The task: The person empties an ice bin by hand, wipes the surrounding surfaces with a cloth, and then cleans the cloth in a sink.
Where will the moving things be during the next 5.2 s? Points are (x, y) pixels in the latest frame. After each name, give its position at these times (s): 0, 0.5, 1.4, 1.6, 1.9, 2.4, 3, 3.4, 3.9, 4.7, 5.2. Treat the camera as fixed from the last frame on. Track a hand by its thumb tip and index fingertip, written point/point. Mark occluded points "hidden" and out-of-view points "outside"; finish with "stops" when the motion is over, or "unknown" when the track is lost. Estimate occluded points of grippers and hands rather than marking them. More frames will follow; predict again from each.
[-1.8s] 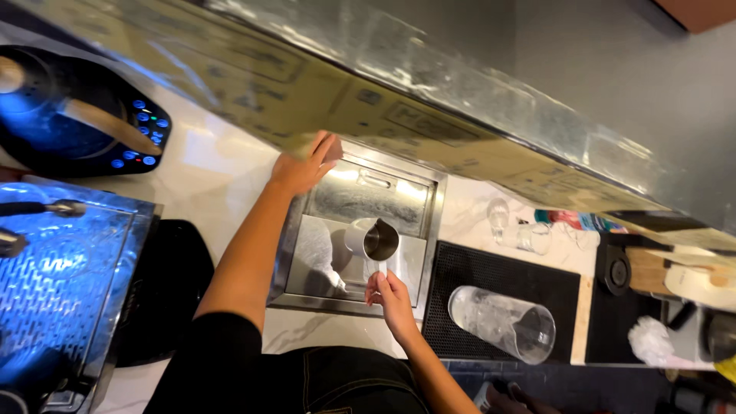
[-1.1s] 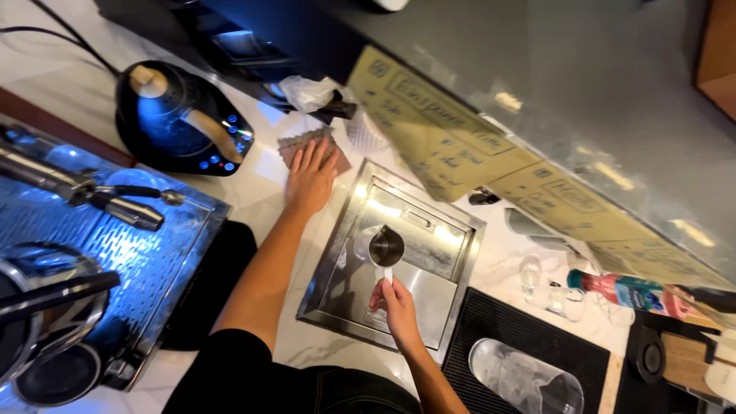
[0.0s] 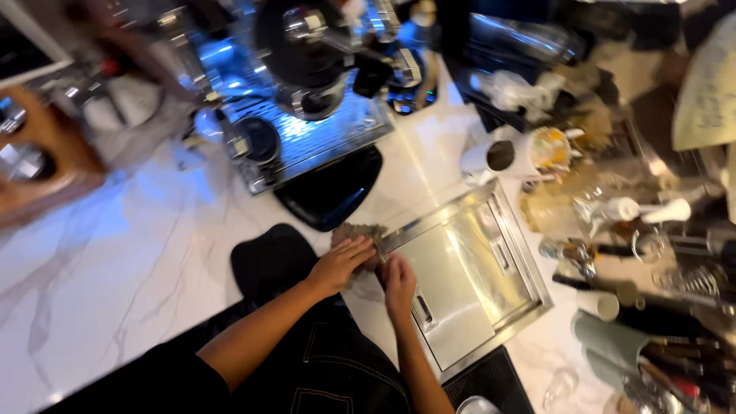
brown cleaning cloth: (359, 244) (353, 303) (242, 342) (204, 293) (197, 241) (111, 238) (47, 369) (163, 299) (39, 399) outside outside
left hand: (354, 261)/(373, 247) (334, 306)/(352, 295) outside outside outside/(197, 386) outside/(199, 393) outside/(182, 405) outside outside outside outside
right hand: (395, 257)/(389, 255) (382, 306)/(362, 303) (249, 342)/(241, 325) (188, 316)/(188, 288) (188, 271)/(177, 239) (111, 282)/(87, 238) (92, 394)/(40, 400) (176, 327)/(145, 315) (70, 398)/outside outside outside

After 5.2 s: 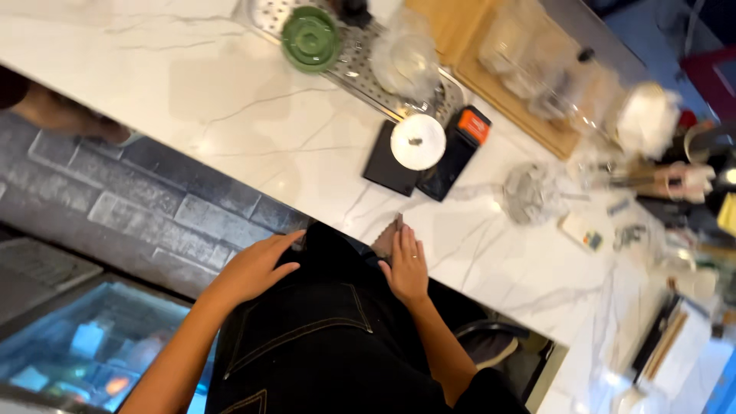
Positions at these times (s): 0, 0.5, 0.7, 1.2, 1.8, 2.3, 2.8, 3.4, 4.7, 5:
brown cleaning cloth: (390, 238) (270, 176) (197, 140) (106, 89) outside (33, 122) outside outside outside outside
left hand: (299, 266)/(304, 229) (278, 231)/(272, 195) (234, 228)/(230, 191) (71, 196)/(82, 154) (82, 124)/(102, 93) outside outside outside outside outside
right hand: (383, 259)/(401, 231) (270, 208)/(254, 175) (206, 174)/(181, 139) (114, 123)/(87, 83) (153, 30)/outside (32, 113)/(26, 115) outside outside outside outside

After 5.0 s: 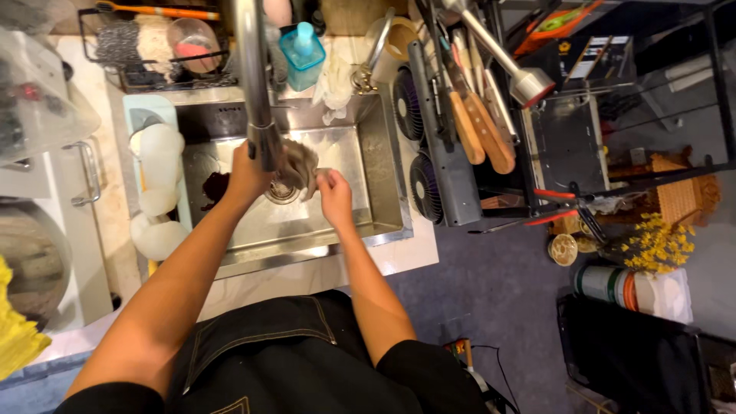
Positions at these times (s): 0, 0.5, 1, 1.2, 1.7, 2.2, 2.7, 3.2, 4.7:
brown cleaning cloth: (297, 168) (268, 173) (258, 168) (249, 168) (289, 170) (282, 189) (264, 195) (284, 184) (290, 203)
left hand: (289, 154)/(283, 154) (257, 163)/(257, 155) (240, 147)/(242, 146) (221, 162)/(227, 161) (270, 171)/(271, 151) (280, 166)/(285, 166) (262, 183)/(270, 178) (288, 192)/(284, 193) (276, 201)/(269, 202)
right hand: (323, 176)/(320, 174) (270, 167)/(263, 146) (264, 179)/(264, 182) (283, 175)/(279, 168) (286, 156)/(281, 146) (279, 182)/(279, 183) (270, 201)/(267, 195) (279, 172)/(290, 167) (284, 213)/(290, 217)

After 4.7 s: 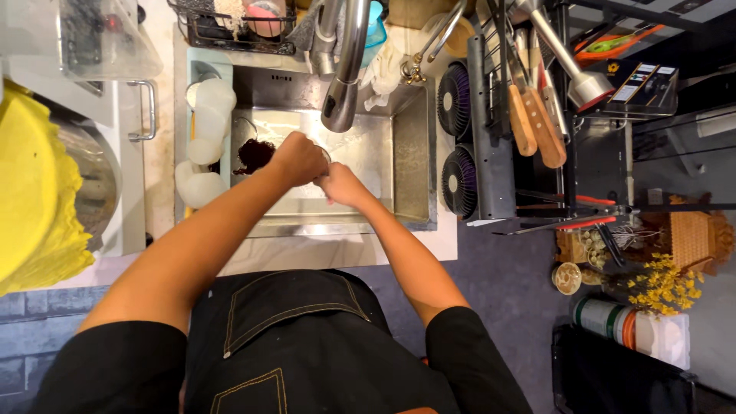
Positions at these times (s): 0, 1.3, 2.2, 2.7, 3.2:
brown cleaning cloth: (323, 173) (322, 178) (307, 162) (337, 214) (367, 236)
left hand: (311, 169)/(304, 168) (325, 198)/(320, 196) (300, 168)/(294, 156) (332, 212)/(326, 200) (366, 223)/(365, 205)
right hand: (315, 182)/(319, 187) (323, 173)/(333, 171) (348, 183)/(347, 173) (351, 206)/(347, 193) (372, 230)/(376, 216)

